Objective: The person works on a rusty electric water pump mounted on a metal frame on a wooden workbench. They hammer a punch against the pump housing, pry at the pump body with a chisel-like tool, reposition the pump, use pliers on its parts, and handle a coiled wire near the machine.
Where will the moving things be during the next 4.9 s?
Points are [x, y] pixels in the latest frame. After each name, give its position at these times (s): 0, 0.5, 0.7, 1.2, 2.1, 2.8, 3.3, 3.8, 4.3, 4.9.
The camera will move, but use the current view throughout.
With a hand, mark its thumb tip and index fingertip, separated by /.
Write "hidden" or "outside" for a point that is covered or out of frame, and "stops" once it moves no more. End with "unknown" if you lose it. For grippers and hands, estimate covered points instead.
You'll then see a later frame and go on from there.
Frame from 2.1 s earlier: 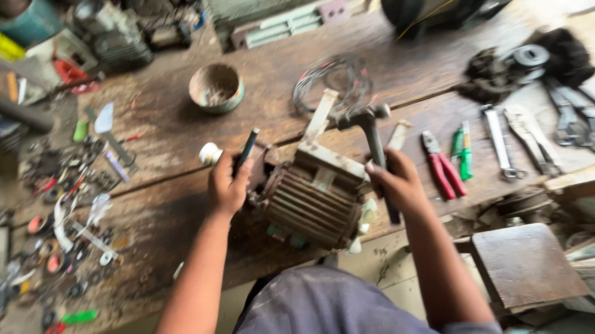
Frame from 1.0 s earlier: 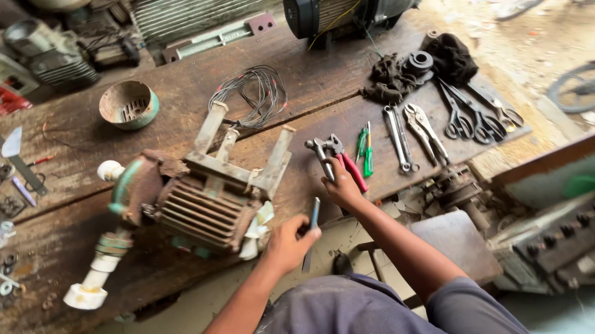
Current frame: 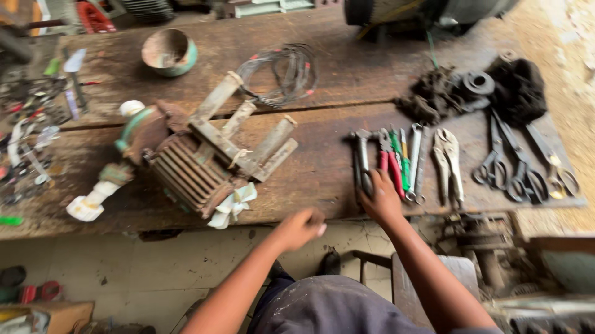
rusty water pump on metal frame: [186, 169] [186, 169] [186, 169] [175, 165] [174, 164] [165, 166] [182, 171] [204, 181] [218, 188] [192, 183]
left hand: [328, 227]/[324, 217] [183, 271]/[186, 270] [130, 255]/[130, 250] [96, 195]/[110, 190] [113, 193]/[136, 199] [120, 202]/[130, 208] [131, 235]/[141, 237] [136, 267]/[150, 267] [123, 264]/[148, 276] [93, 249]/[122, 258]
right hand: [356, 186]/[365, 167] [305, 220]/[301, 209] [280, 221]/[281, 209] [277, 202]/[295, 190] [264, 204]/[269, 198] [250, 195]/[260, 186] [271, 189]/[272, 189] [284, 204]/[289, 195] [300, 195]/[297, 184] [266, 158]/[269, 150]

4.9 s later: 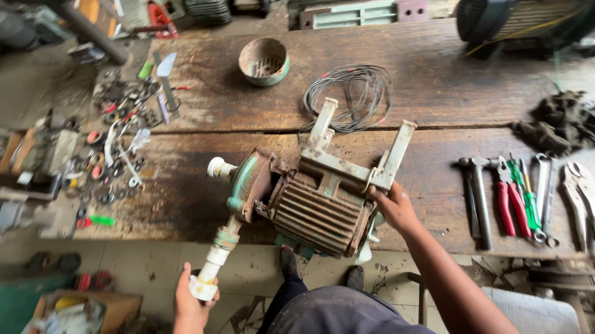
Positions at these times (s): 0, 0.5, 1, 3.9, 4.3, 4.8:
rusty water pump on metal frame: [314, 213] [315, 217] [319, 220] [412, 153] [427, 140] [407, 146]
left hand: [185, 262]/[209, 273] [187, 194]/[202, 212] [195, 186]/[202, 201] unknown
right hand: [367, 185]/[367, 176] [398, 227]/[395, 213] [392, 235]/[387, 227] [406, 227]/[395, 210] [417, 218]/[403, 207] [412, 218]/[397, 211]

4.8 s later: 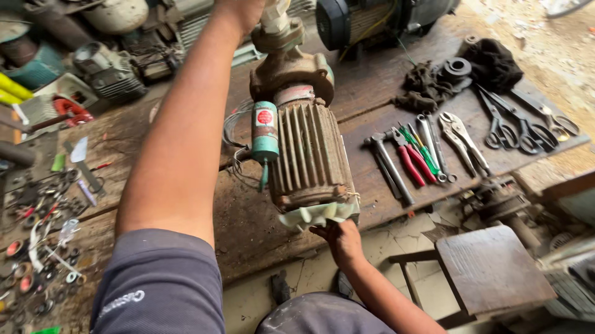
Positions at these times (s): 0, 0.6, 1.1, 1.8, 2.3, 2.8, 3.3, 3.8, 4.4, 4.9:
rusty water pump on metal frame: [305, 144] [287, 152] [276, 152] [270, 161] [270, 161] [270, 161] [270, 161] [270, 161] [270, 161] [282, 156]
coil of grey wire: [238, 135] [238, 135] [238, 135] [229, 122] [225, 130] [129, 240] [155, 273] [170, 286] [158, 267] [158, 267]
right hand: [333, 202]/[320, 200] [351, 171]/[335, 167] [334, 127]/[325, 132] [416, 198]/[414, 200] [409, 225]/[411, 228] [399, 190]/[403, 195] [377, 177]/[378, 174] [374, 189]/[379, 181] [380, 154]/[377, 143] [398, 135]/[368, 125]

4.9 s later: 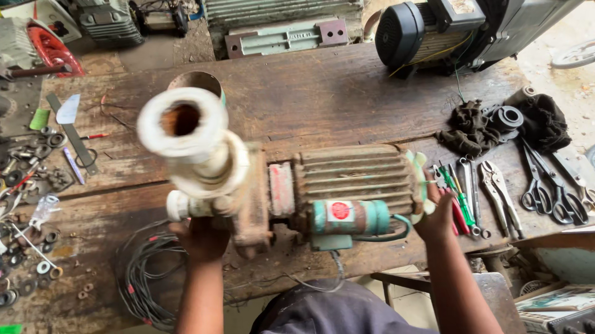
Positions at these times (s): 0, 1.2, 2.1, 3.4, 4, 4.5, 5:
rusty water pump on metal frame: [337, 190] [330, 198] [329, 213] [330, 194] [335, 180] [343, 175] [336, 151]
left hand: [164, 217]/[195, 183] [195, 226]/[216, 197] [185, 212]/[207, 192] [171, 208]/[191, 195] [174, 192]/[194, 184] [182, 170]/[202, 169] [187, 149]/[199, 140]
right hand: [455, 188]/[413, 162] [380, 196]/[366, 182] [369, 234]/[361, 224] [387, 216]/[370, 218] [420, 193]/[409, 182] [321, 110]/[322, 108] [325, 123]/[296, 104]

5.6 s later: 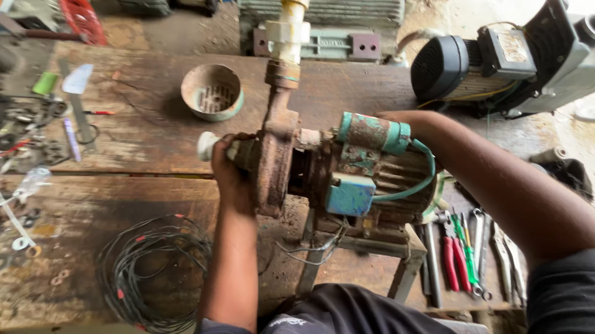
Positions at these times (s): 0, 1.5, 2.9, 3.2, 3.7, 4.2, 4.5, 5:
rusty water pump on metal frame: [358, 178] [353, 154] [352, 157] [355, 146] [355, 154] [370, 167] [376, 174] [362, 178]
left hand: [226, 134]/[239, 131] [247, 116]/[260, 117] [255, 129]/[265, 133] [262, 116]/[273, 121] [257, 125]/[255, 127] [310, 181]/[302, 196] [320, 189]/[321, 201] [313, 194]/[310, 206]
right hand: [350, 141]/[344, 138] [335, 124]/[333, 124] [336, 140]/[345, 147] [410, 66]/[422, 76] [406, 207]/[414, 197] [387, 220]/[383, 221] [384, 220]/[381, 224] [376, 239]/[370, 237]

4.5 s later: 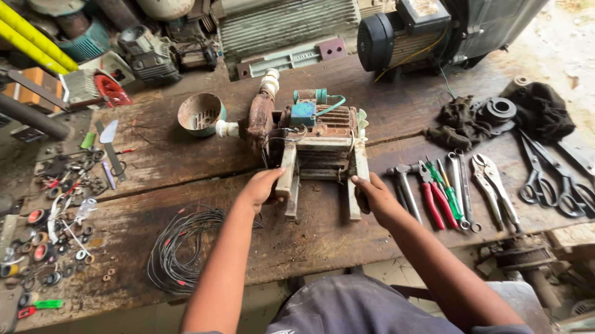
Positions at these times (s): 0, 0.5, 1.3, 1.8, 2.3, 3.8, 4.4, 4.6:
rusty water pump on metal frame: [314, 130] [309, 137] [311, 156] stops
coil of grey wire: [189, 249] [189, 249] [189, 249] [189, 257] [222, 264] [205, 245] stops
left hand: [287, 161]/[294, 173] [287, 169]/[290, 182] [271, 211]/[266, 215] [262, 223]/[254, 218] [284, 278]/[280, 273] [264, 256]/[272, 252] [267, 245]/[274, 243] [261, 247]/[267, 248]
right hand: [352, 176]/[354, 183] [350, 195]/[348, 197] [376, 192]/[382, 176] [292, 192]/[282, 173] [330, 226]/[326, 217] [325, 285]/[316, 264] [417, 214]/[425, 212] [405, 214]/[409, 207]

